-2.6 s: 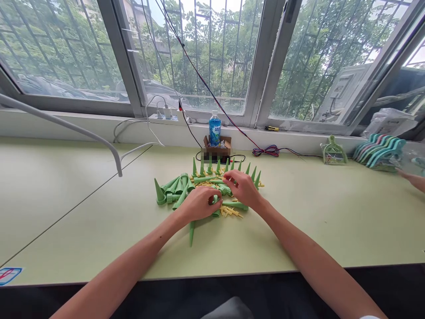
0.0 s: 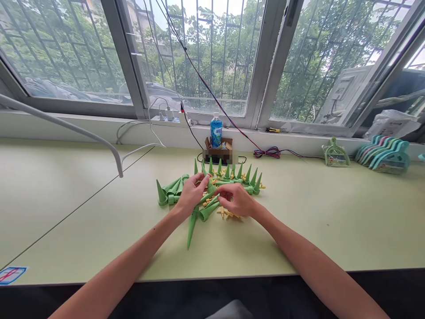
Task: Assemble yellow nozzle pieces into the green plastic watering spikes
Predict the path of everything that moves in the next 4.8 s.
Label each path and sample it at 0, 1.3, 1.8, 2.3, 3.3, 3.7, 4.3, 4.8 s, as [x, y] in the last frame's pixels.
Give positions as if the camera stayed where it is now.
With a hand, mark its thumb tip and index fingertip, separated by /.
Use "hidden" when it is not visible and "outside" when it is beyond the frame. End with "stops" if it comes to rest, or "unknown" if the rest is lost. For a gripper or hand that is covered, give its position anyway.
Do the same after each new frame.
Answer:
left hand: [213, 176]/[213, 180] [217, 178]/[213, 185] [217, 178]/[213, 184] [217, 179]/[212, 183] [218, 183]/[213, 186] stops
right hand: [220, 199]/[215, 200] [225, 184]/[224, 185] [223, 182]/[222, 183] [222, 185]/[222, 185] [220, 187]/[221, 187] [219, 188]/[220, 188] stops

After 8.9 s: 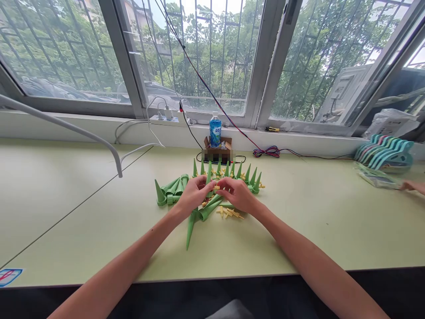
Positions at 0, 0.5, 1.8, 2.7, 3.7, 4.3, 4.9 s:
right hand: [216, 192]/[217, 188] [218, 190]/[217, 193] [217, 190]/[218, 194] [218, 190]/[220, 197] [217, 191]/[219, 195] [216, 192]/[216, 191] [217, 191]/[219, 194]

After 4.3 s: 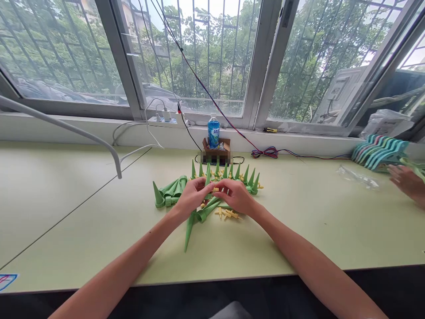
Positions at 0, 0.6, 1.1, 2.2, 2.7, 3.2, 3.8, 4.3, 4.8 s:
green plastic watering spike: [209, 178] [209, 178] [210, 179] [210, 179] [210, 179] [209, 180] [209, 179] [208, 179] [217, 190]
left hand: [218, 184]/[211, 191] [219, 185]/[212, 191] [218, 185]/[211, 192] [219, 186]/[214, 190] [220, 186]/[213, 191] [218, 184]/[215, 189] [218, 184]/[215, 188] [218, 184]/[216, 188] [224, 196]/[221, 198]
right hand: [214, 194]/[214, 192] [216, 193]/[217, 195] [216, 192]/[218, 197] [215, 193]/[219, 197] [216, 193]/[220, 199] [217, 190]/[219, 197] [217, 190]/[224, 198] [222, 182]/[226, 193] [222, 181]/[226, 188]

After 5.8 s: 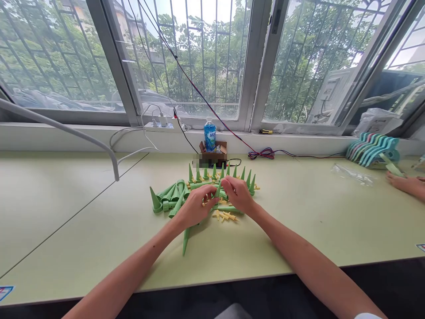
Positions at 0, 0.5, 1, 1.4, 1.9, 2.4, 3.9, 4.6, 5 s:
green plastic watering spike: [218, 192] [195, 175] [174, 160] [180, 173] [182, 176] [189, 174] stops
yellow nozzle piece: hidden hidden [179, 166] [185, 175] [187, 178] hidden hidden hidden hidden
left hand: [218, 198]/[216, 199] [218, 204]/[219, 206] [177, 165]/[175, 163] [183, 172]/[179, 172] [183, 173]/[182, 174] [191, 168]/[189, 172] unknown
right hand: [223, 181]/[225, 192] [221, 182]/[224, 194] [220, 184]/[224, 196] [219, 185]/[226, 197] stops

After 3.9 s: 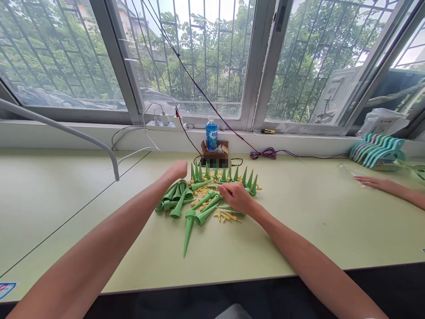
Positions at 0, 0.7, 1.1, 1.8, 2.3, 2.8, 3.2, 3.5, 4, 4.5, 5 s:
green plastic watering spike: [159, 206] [159, 206] [159, 206] hidden hidden [204, 191] [209, 193] [208, 193] [204, 189] [205, 181] [203, 178]
right hand: [219, 187]/[227, 198] [220, 187]/[227, 198] [221, 187]/[228, 198] [219, 189]/[231, 198] [218, 190]/[231, 198] [213, 200]/[216, 198] [212, 201]/[220, 202] [215, 196]/[217, 199] [220, 218]/[220, 215] [222, 213]/[220, 214] [221, 211]/[216, 210]

